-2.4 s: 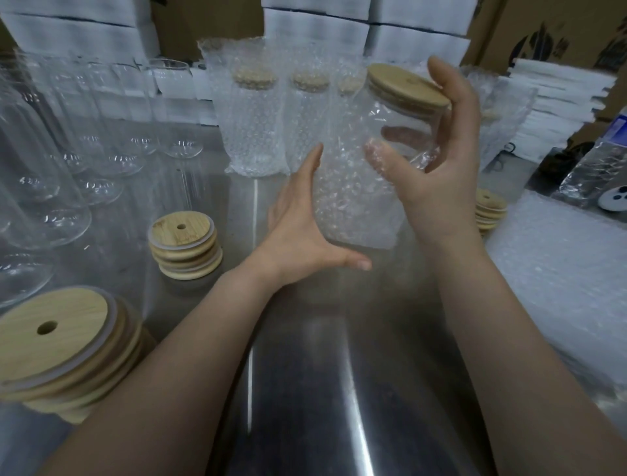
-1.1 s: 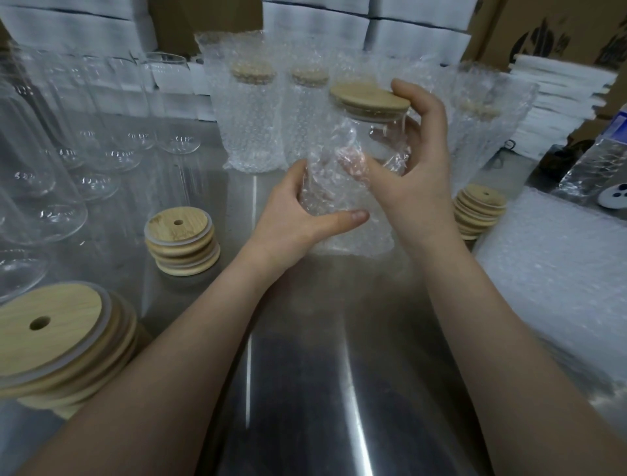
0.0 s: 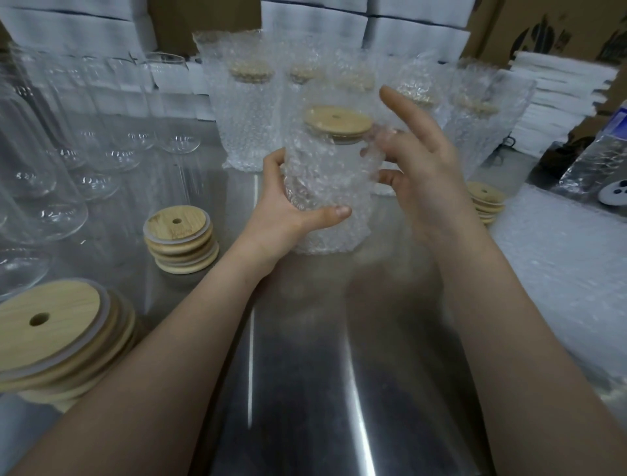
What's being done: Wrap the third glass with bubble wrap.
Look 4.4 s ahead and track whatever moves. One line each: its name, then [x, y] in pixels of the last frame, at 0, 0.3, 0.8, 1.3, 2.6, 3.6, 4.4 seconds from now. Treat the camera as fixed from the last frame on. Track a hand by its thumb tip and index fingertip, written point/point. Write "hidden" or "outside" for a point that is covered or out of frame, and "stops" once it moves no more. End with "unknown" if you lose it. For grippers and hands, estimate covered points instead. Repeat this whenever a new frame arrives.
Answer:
glass with wooden lid: [331, 179] [332, 179] [335, 178] [333, 180] [328, 179] [344, 171] [346, 145]
bubble wrap bag: [330, 175] [334, 168] [333, 162] [332, 166] [327, 183] [341, 178] [342, 149]
left hand: [346, 212]/[303, 155] [348, 189]/[318, 149] [313, 139]/[303, 135] [310, 128]/[307, 113] [284, 148]/[285, 127] [309, 173]/[306, 128] [297, 195]/[317, 183]
right hand: [374, 130]/[376, 88] [386, 131]/[392, 116] [407, 140]/[393, 90] [376, 122]/[379, 120] [378, 141]/[375, 125] [305, 145]/[372, 121] [322, 98]/[382, 95]

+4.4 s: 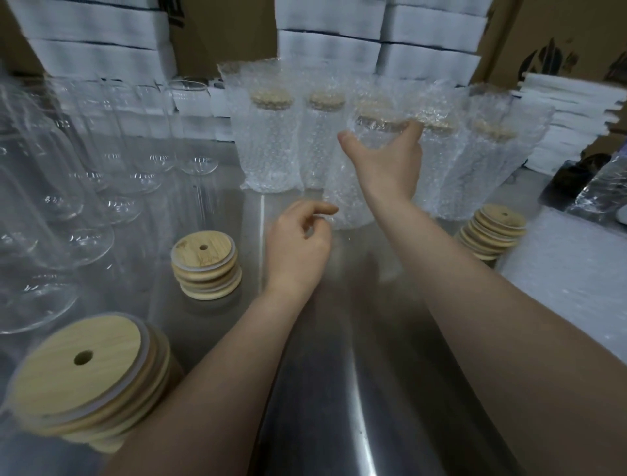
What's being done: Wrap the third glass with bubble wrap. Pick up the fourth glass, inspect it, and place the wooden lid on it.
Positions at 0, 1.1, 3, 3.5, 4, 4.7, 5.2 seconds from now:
glass with wooden lid: [364, 169] [372, 165] [377, 160] stops
bubble wrap bag: [361, 173] [367, 167] [377, 162] stops
clear glass: [194, 128] [194, 128] [190, 130] [190, 131] [248, 129] [376, 212] [364, 201]
left hand: [320, 221]/[340, 209] [318, 226]/[344, 224] unknown
right hand: [343, 125]/[401, 121] [351, 130]/[412, 122] [176, 116]/[186, 79] [200, 120]/[200, 103] [284, 104]/[297, 91] [428, 184]/[378, 182] [387, 171]/[393, 153]

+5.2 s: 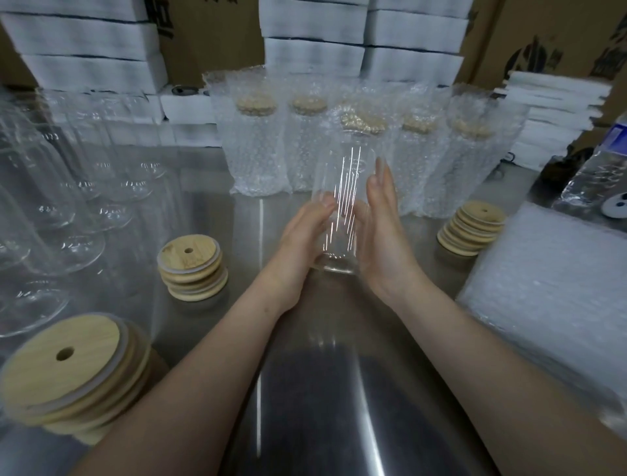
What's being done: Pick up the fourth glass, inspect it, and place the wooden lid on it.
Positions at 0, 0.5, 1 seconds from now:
clear glass: [343, 201] [331, 216] [335, 219]
left hand: [340, 199]/[343, 191] [353, 177]/[319, 167] [331, 186]/[336, 187]
right hand: [360, 172]/[370, 154] [353, 188]/[356, 169] [376, 182]/[339, 177]

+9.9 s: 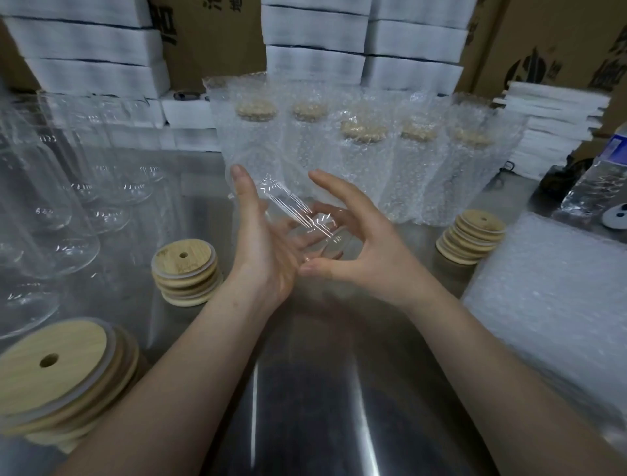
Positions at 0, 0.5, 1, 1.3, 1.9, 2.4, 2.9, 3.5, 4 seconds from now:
clear glass: [291, 204] [298, 203] [298, 215] [306, 223] [315, 225] [300, 214] [296, 203] [283, 213] [284, 220]
left hand: [238, 166]/[293, 183] [298, 171]/[302, 185] [268, 176]/[328, 211] [272, 183]/[334, 215] [288, 187]/[350, 211] [281, 174]/[322, 210] [300, 188]/[265, 172] [218, 171]/[277, 182] [229, 180]/[266, 172]
right hand: [297, 266]/[313, 173] [326, 207]/[331, 162] [316, 256]/[312, 178] [295, 267]/[314, 183] [344, 202]/[339, 186] [357, 195]/[341, 192] [308, 230]/[317, 183] [312, 221]/[298, 196] [323, 226]/[296, 204]

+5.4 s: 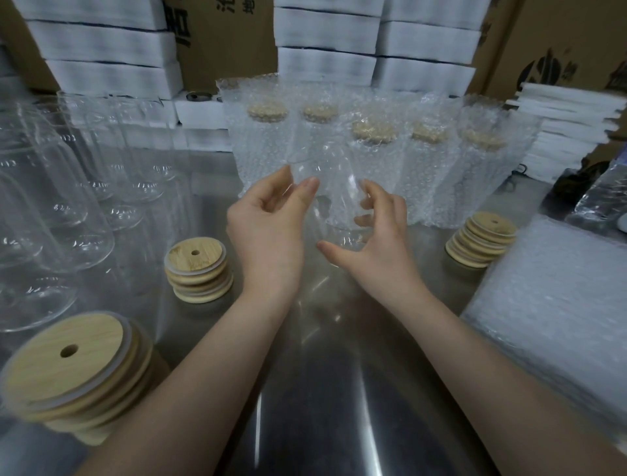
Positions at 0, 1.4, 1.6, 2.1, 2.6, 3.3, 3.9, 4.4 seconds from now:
clear glass: [334, 199] [344, 219] [357, 196] stops
round wooden lid with hole: [195, 254] hidden [251, 224] [296, 227] [317, 245] [304, 244] [303, 243] [305, 223]
left hand: [311, 179]/[287, 166] [245, 217]/[252, 202] [261, 198]/[261, 193] [296, 193]/[303, 196] [316, 211]/[333, 204] [296, 215]/[305, 210] [294, 217]/[305, 205] [265, 183]/[286, 202]
right hand: [314, 244]/[359, 179] [321, 236]/[379, 178] [368, 194]/[399, 166] [284, 253]/[297, 189] [288, 238]/[320, 219] [318, 222]/[297, 213] [290, 273]/[293, 216] [322, 213]/[308, 190]

